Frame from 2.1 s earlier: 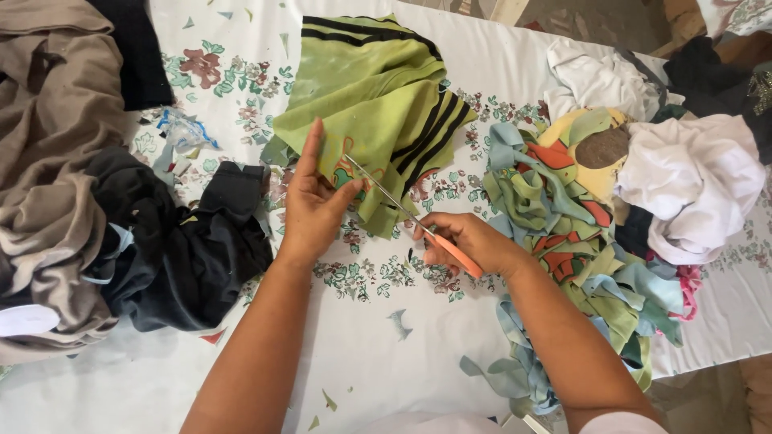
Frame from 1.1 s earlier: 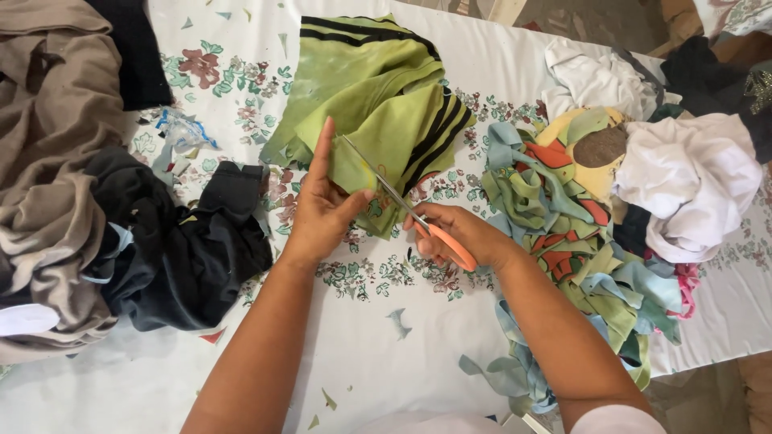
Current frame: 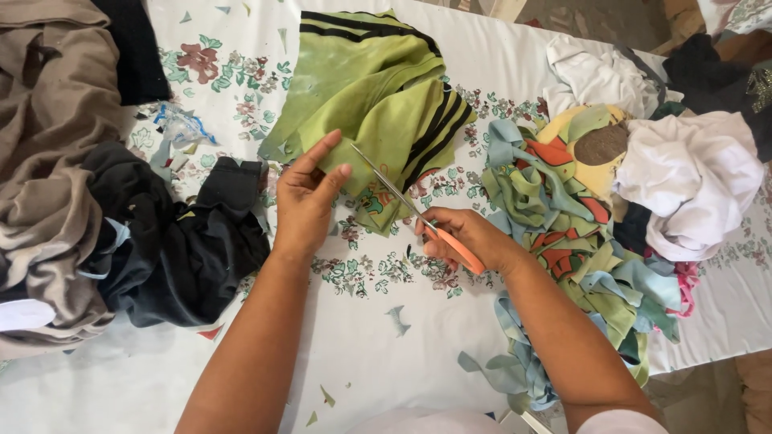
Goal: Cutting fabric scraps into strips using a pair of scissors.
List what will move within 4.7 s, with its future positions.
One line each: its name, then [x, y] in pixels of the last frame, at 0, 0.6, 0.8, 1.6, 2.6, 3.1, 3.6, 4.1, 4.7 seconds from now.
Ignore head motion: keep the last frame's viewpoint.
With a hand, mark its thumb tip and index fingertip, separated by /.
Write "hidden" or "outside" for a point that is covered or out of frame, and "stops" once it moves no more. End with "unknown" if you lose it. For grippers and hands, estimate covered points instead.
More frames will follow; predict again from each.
left hand: [349, 170]/[337, 133] [350, 176]/[321, 115] [355, 173]/[319, 116] [353, 167]/[315, 110] [365, 179]/[345, 127] [379, 188]/[353, 122] [377, 189]/[335, 111] [395, 196]/[327, 112] [382, 195]/[315, 115]

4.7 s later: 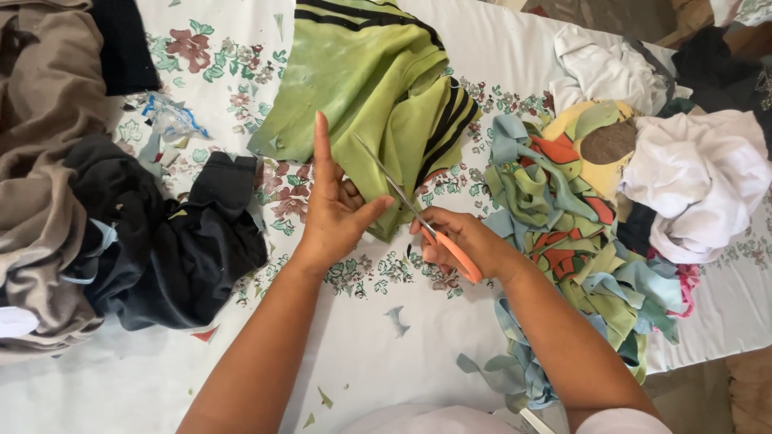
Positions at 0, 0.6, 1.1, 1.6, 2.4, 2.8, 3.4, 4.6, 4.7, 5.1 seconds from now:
left hand: [385, 201]/[315, 116] [377, 192]/[350, 121] [378, 194]/[338, 115] [390, 201]/[342, 119] [392, 202]/[340, 118] [397, 196]/[342, 121] [368, 188]/[328, 108] [377, 204]/[340, 120] [378, 204]/[341, 121] [360, 171]/[325, 116]
right hand: [421, 257]/[413, 237] [429, 260]/[423, 246] [431, 263]/[426, 249] [421, 249]/[417, 237] [426, 249]/[415, 236] [429, 243]/[415, 237] [429, 258]/[416, 244] [425, 250]/[414, 235] [424, 249]/[414, 235] [430, 255]/[423, 243]

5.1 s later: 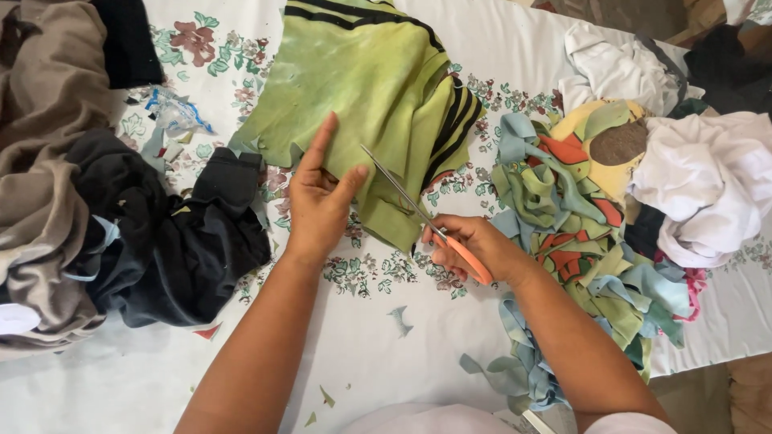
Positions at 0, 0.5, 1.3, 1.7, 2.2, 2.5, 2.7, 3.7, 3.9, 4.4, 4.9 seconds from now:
orange-handled scissors: [427, 221] [427, 213] [425, 212] [429, 214] [429, 212] [429, 207] [426, 208] [426, 204] [425, 205] [415, 201] [418, 201]
green fabric with black stripes: [370, 106] [377, 111] [380, 115] [384, 114] [389, 114] stops
left hand: [365, 171]/[331, 115] [383, 191]/[331, 110] [384, 191]/[313, 108] [370, 177]/[334, 109] [384, 194]/[349, 113] [387, 195]/[326, 101] [387, 196]/[324, 102] [382, 185]/[340, 109] [380, 184]/[336, 112] [373, 180]/[335, 111] [341, 170]/[251, 115]
right hand: [434, 256]/[426, 244] [431, 247]/[418, 232] [431, 246]/[418, 228] [435, 253]/[428, 235] [437, 228]/[424, 227] [440, 245]/[422, 226] [435, 238]/[421, 223] [434, 223]/[418, 216] [435, 242]/[420, 219] [428, 228]/[411, 215] [427, 241]/[418, 221]

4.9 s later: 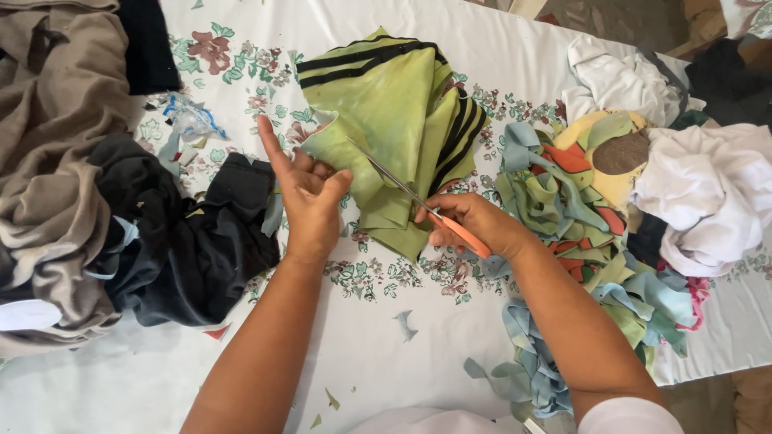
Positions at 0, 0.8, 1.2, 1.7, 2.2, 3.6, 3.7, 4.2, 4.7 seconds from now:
orange-handled scissors: [421, 204] [421, 208] [421, 208] [416, 207] [419, 193] [465, 172] [467, 171] [487, 168] [489, 168]
left hand: [346, 173]/[259, 120] [362, 175]/[350, 138] [367, 180]/[350, 132] [373, 188]/[313, 104] [363, 172]/[346, 136] [405, 198]/[408, 190] [409, 205]/[414, 198] [409, 205]/[415, 195] [419, 210]/[410, 175]
right hand: [430, 244]/[421, 224] [432, 226]/[421, 222] [434, 240]/[420, 222] [431, 252]/[416, 227] [432, 231]/[412, 213] [414, 210]/[434, 183] [417, 209]/[438, 184] [427, 204]/[448, 180] [431, 202]/[451, 179]

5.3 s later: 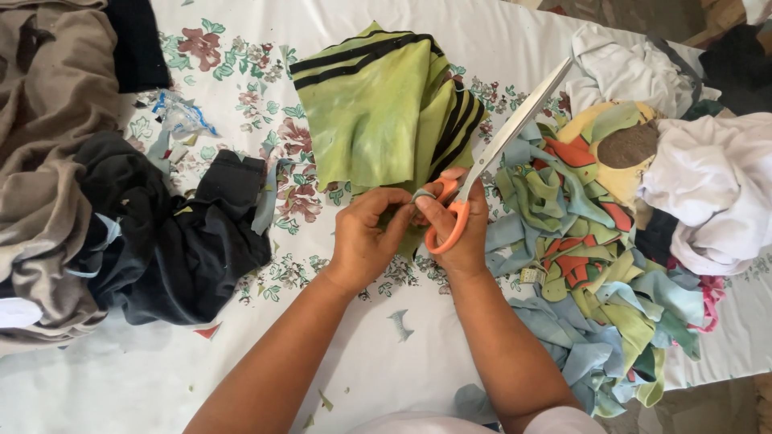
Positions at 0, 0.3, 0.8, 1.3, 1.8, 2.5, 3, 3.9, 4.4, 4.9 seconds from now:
orange-handled scissors: [482, 163] [482, 164] [450, 174] [434, 209] [430, 210] [436, 221] [435, 223] [428, 228] [445, 182] [468, 166]
narrow green fabric strip: [414, 200] [398, 205] [384, 202] [364, 178] [368, 182] [365, 197] [365, 206] [369, 208] [392, 206] [408, 197]
left hand: [409, 208]/[408, 199] [410, 208]/[405, 201] [396, 205]/[396, 203] [378, 178]/[382, 176] [387, 181]/[386, 179] [383, 198]/[378, 198] [376, 210]/[374, 207] [382, 223]/[382, 214] [397, 210]/[401, 210] [403, 195]/[405, 197]
right hand: [423, 201]/[444, 176] [425, 202]/[445, 177] [418, 220]/[428, 189] [446, 270]/[421, 206] [445, 275]/[414, 214] [454, 272]/[427, 223] [453, 274]/[432, 227] [449, 275]/[426, 228] [431, 240]/[421, 201] [419, 200]/[437, 168]

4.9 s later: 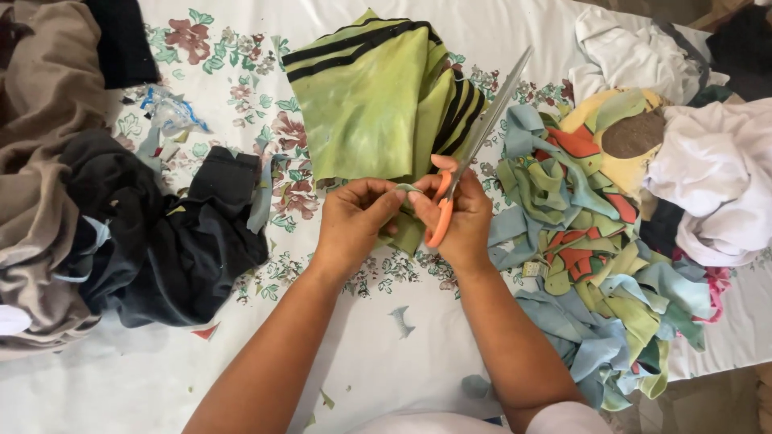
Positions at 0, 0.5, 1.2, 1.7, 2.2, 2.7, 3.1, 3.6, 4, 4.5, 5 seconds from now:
orange-handled scissors: [466, 163] [421, 196] [458, 161] [482, 149] [484, 160] [487, 165] [478, 160] [387, 207] stops
narrow green fabric strip: [404, 195] [398, 199] [400, 197] [398, 183] [395, 183] [394, 180] [390, 177] [337, 142] stops
left hand: [399, 193]/[401, 195] [395, 192]/[400, 188] [392, 197]/[389, 171] [425, 206]/[426, 207] [409, 195]/[415, 201] [415, 198]/[412, 199] [399, 187]/[407, 194] [352, 157]/[354, 166] [357, 158]/[351, 171] stops
right hand: [416, 197]/[434, 164] [408, 201]/[418, 171] [416, 197]/[426, 163] [435, 188]/[449, 162] [427, 192]/[444, 169] [425, 193]/[446, 173] [424, 194]/[436, 175] [410, 259]/[359, 229] [386, 266]/[359, 232] [373, 253]/[372, 236] [376, 253]/[371, 237]

